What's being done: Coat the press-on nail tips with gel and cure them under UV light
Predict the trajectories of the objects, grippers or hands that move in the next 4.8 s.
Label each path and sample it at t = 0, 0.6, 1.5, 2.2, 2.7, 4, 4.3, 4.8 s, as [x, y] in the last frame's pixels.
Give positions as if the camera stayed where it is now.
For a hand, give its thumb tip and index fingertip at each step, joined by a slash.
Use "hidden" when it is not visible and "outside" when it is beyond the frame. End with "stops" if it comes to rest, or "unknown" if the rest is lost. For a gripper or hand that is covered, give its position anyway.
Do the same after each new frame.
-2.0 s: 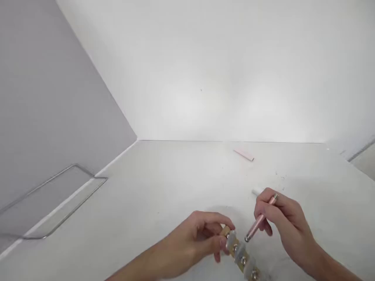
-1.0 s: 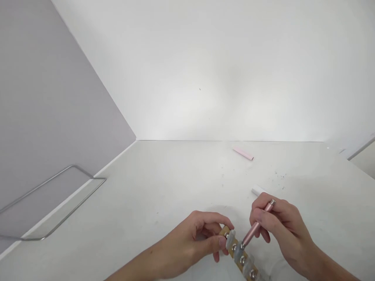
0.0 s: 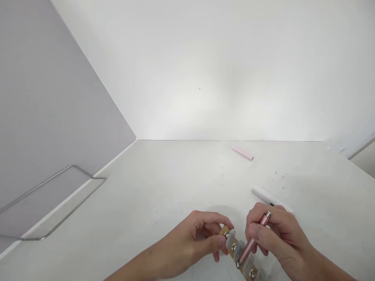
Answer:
wooden nail stand with five press-on tips: [241, 259] [238, 265] [240, 262] [238, 263] [239, 267] [240, 261] [239, 264] [239, 266]
pink magnetic nail pen with metal tips: [254, 239] [261, 221] [257, 230] [261, 223] [260, 219] [257, 237] [259, 226] [258, 224]
left hand: [234, 239]/[238, 242] [224, 242]/[233, 239] [227, 240]/[234, 237] [225, 243]/[232, 240] [228, 249]/[233, 246] [233, 246]/[236, 242] [232, 249]/[235, 244] [231, 251]/[236, 245]
right hand: [247, 223]/[255, 249] [258, 200]/[261, 227] [252, 212]/[257, 237] [257, 204]/[263, 230] [258, 202]/[262, 225] [252, 221]/[259, 246] [256, 212]/[264, 237] [254, 209]/[262, 234]

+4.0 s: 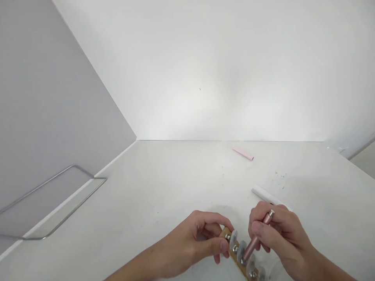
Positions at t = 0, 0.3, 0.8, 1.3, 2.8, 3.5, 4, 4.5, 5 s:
wooden nail stand with five press-on tips: [241, 261] [240, 264] [240, 266] [241, 263] [242, 265] [242, 265] [243, 264] [240, 268] [240, 268]
pink magnetic nail pen with metal tips: [258, 237] [260, 225] [259, 224] [258, 236] [258, 225] [254, 221] [253, 225] [256, 218] [257, 217]
left hand: [234, 246]/[237, 241] [233, 249]/[236, 244] [232, 251]/[237, 245] [233, 248]/[236, 243] [233, 246]/[236, 243] [235, 249]/[239, 249] stops
right hand: [253, 221]/[260, 246] [257, 212]/[265, 237] [254, 209]/[263, 234] [251, 220]/[258, 244] [254, 211]/[260, 233] [254, 208]/[252, 230] [252, 213]/[251, 235] [256, 202]/[257, 222] [258, 200]/[258, 214]

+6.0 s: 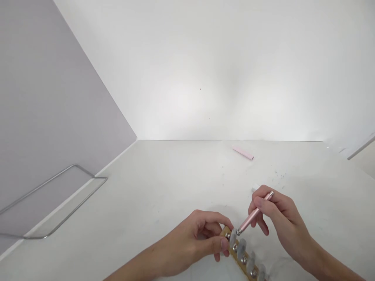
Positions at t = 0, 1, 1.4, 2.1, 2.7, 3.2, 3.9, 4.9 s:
wooden nail stand with five press-on tips: [243, 261] [240, 252] [238, 245] [215, 185] [221, 192] [211, 204] [213, 218] [225, 236]
pink magnetic nail pen with metal tips: [255, 212] [261, 216] [269, 201] [258, 201] [252, 205] [246, 223] [259, 204] [262, 200]
left hand: [235, 244]/[240, 243] [223, 225]/[230, 224] [223, 221]/[225, 223] [194, 181]/[198, 182] [197, 190]/[203, 185] [207, 208]/[219, 206] [217, 229]/[219, 226] [228, 248]/[230, 241]
right hand: [255, 196]/[259, 219] [256, 198]/[262, 221] [272, 185]/[269, 206] [252, 188]/[240, 192] [249, 190]/[249, 221] [241, 210]/[228, 197] [258, 183]/[242, 183] [269, 177]/[262, 203]

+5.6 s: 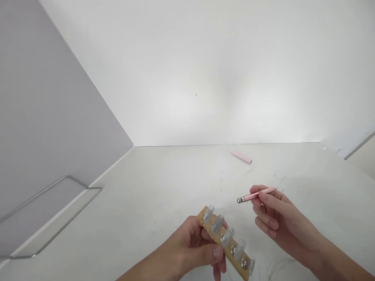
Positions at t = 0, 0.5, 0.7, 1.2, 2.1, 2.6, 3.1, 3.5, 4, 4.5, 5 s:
wooden nail stand with five press-on tips: [226, 241] [226, 243] [225, 242] [223, 256] [224, 257] [224, 256] [225, 256] [225, 256] [225, 254] stops
pink magnetic nail pen with metal tips: [257, 195] [263, 202] [260, 206] [258, 224] [259, 230] [259, 231] [257, 229] [257, 233] [257, 238] [257, 237] [256, 241]
left hand: [228, 253]/[228, 253] [227, 253]/[231, 254] [228, 253]/[232, 250] outside/[227, 267] outside/[223, 262] outside/[226, 266] [227, 276]/[231, 262] [226, 278]/[226, 267] [225, 278]/[226, 265] [230, 278]/[228, 268] [231, 272]/[231, 262]
right hand: [256, 190]/[251, 194] [256, 192]/[261, 212] [257, 195]/[254, 218] [252, 220]/[256, 237] [251, 222]/[255, 243] [252, 222]/[255, 244] [251, 225]/[253, 244] [250, 229]/[251, 249] [247, 232]/[246, 252] [249, 231]/[247, 253] [247, 236]/[246, 256]

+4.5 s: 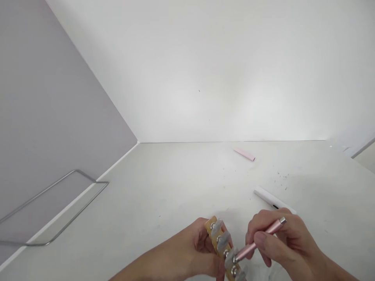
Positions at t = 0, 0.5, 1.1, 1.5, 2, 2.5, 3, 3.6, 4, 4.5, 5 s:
wooden nail stand with five press-on tips: [227, 254] [227, 253] [226, 257] [227, 257] [221, 243] [222, 244] [223, 247] [224, 246] [224, 245] stops
pink magnetic nail pen with metal tips: [260, 240] [259, 245] [266, 231] [264, 234] [270, 220] [267, 224] [265, 225] [266, 229] [266, 232] [266, 235] [265, 238]
left hand: [230, 280]/[229, 269] [232, 274]/[232, 264] outside/[233, 265] outside/[231, 266] [218, 257]/[225, 238] [222, 255]/[224, 239] [226, 256]/[225, 242] [224, 260]/[226, 243] [228, 257]/[226, 245] [229, 256]/[227, 246] [230, 257]/[226, 251]
right hand: [251, 233]/[249, 255] [249, 239]/[248, 259] [256, 225]/[260, 247] [254, 226]/[258, 247] [264, 206]/[265, 235] [262, 208]/[258, 236] [264, 212]/[260, 243] [263, 214]/[261, 247] [262, 215]/[260, 247] [258, 220]/[258, 250] [258, 223]/[256, 255]

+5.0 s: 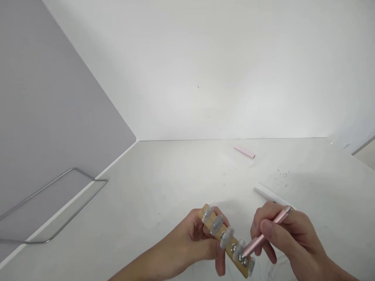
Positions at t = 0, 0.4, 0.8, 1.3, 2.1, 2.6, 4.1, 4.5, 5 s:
pink magnetic nail pen with metal tips: [266, 233] [265, 235] [269, 220] [266, 222] [263, 235] [266, 218] [263, 233] [262, 230] [263, 223]
left hand: [231, 252]/[226, 246] [228, 251]/[228, 242] [228, 255]/[226, 246] [229, 256]/[226, 252] [230, 255]/[230, 252] [227, 260]/[225, 254] [229, 256]/[227, 252] [224, 251]/[223, 245] [221, 254]/[226, 238]
right hand: [259, 218]/[256, 249] [257, 222]/[255, 251] [264, 204]/[261, 235] [261, 207]/[262, 237] [255, 224]/[255, 249] [260, 201]/[260, 231] [253, 223]/[258, 251] [254, 217]/[255, 245] [256, 209]/[261, 238]

